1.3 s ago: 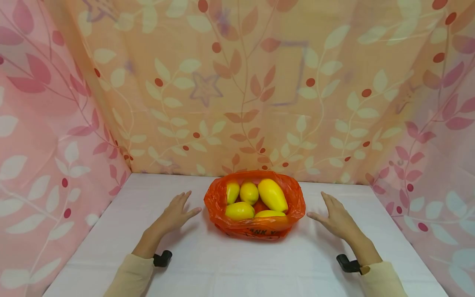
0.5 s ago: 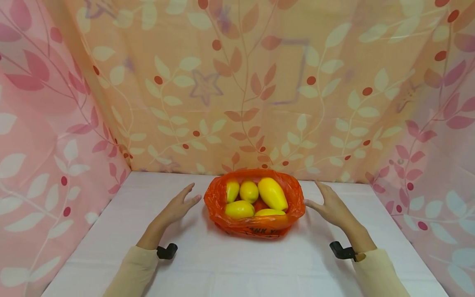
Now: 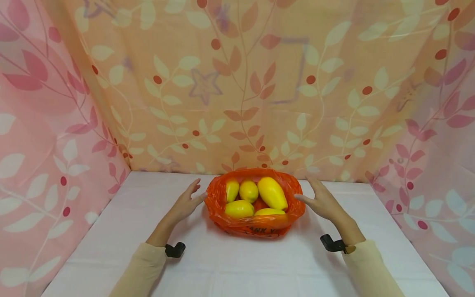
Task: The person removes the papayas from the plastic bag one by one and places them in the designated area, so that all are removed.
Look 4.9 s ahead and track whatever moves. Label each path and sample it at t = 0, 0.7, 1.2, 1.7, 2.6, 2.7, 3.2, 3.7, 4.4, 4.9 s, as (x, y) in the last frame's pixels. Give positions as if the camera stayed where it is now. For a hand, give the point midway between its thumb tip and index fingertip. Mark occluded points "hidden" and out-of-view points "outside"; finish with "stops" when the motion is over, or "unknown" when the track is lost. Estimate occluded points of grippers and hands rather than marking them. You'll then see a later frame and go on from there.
large yellow papaya: (272, 194) (272, 194) (272, 194) (272, 194) (272, 193) (272, 193) (272, 194) (270, 194) (272, 189) (276, 183)
left hand: (202, 187) (212, 187) (215, 188) stops
right hand: (300, 186) (282, 181) (271, 181) (266, 184) (265, 187) (265, 187) (266, 189) (265, 189) (267, 181) (271, 177)

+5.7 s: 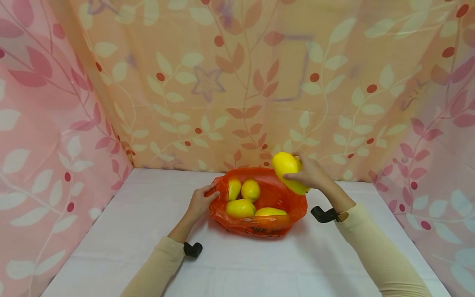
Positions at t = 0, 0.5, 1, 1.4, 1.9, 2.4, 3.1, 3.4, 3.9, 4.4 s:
large yellow papaya: (291, 173) (303, 170) (312, 173) (316, 181) (315, 187) (315, 189) stops
right hand: (288, 166) (301, 162) (310, 165) (315, 173) (314, 179) (313, 182) (313, 180) (313, 180) (312, 174) (308, 159)

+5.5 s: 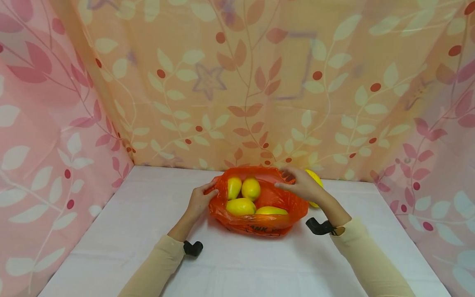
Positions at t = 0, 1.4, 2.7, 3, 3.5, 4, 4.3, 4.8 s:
yellow papaya: (272, 214) (269, 216) (271, 211) (272, 205) (277, 194) (283, 185) (288, 183) (298, 177)
right hand: (276, 180) (264, 217) (266, 212) (267, 206) (272, 194) (279, 183) (283, 181) (294, 174)

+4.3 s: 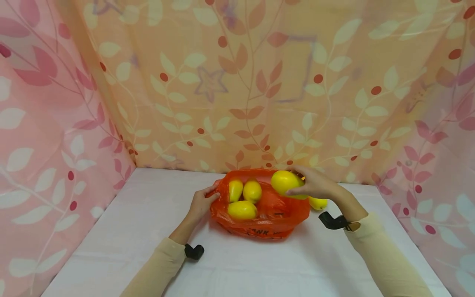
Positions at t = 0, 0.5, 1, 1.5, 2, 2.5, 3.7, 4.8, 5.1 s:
yellow papaya: (289, 185) (299, 179) (308, 174) (317, 173) (324, 174) (332, 178) (335, 189) (333, 192) (332, 192)
right hand: (284, 183) (295, 176) (305, 171) (313, 170) (321, 170) (331, 173) (336, 184) (340, 184) (341, 177)

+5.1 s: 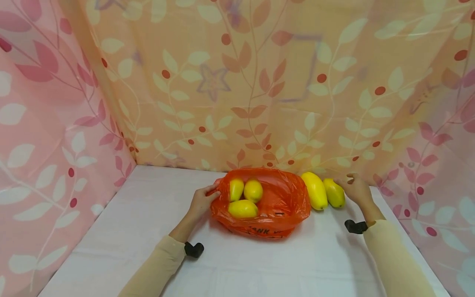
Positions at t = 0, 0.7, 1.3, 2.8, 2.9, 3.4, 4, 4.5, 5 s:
right hand: (343, 177) (327, 166) (307, 165) (282, 175) (281, 175) (270, 178) (253, 188) (242, 199) (236, 208)

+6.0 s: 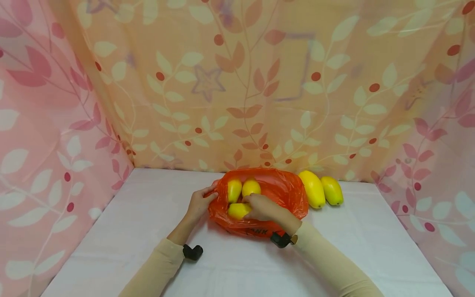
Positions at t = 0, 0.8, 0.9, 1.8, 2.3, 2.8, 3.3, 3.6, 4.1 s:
yellow papaya with greenish tip: (243, 212) (243, 213) (243, 213) (247, 207) (256, 195) (267, 187) (278, 177) (292, 171) (312, 166)
right hand: (241, 213) (241, 216) (241, 216) (245, 207) (253, 193) (264, 186) (275, 176) (290, 169) (313, 163)

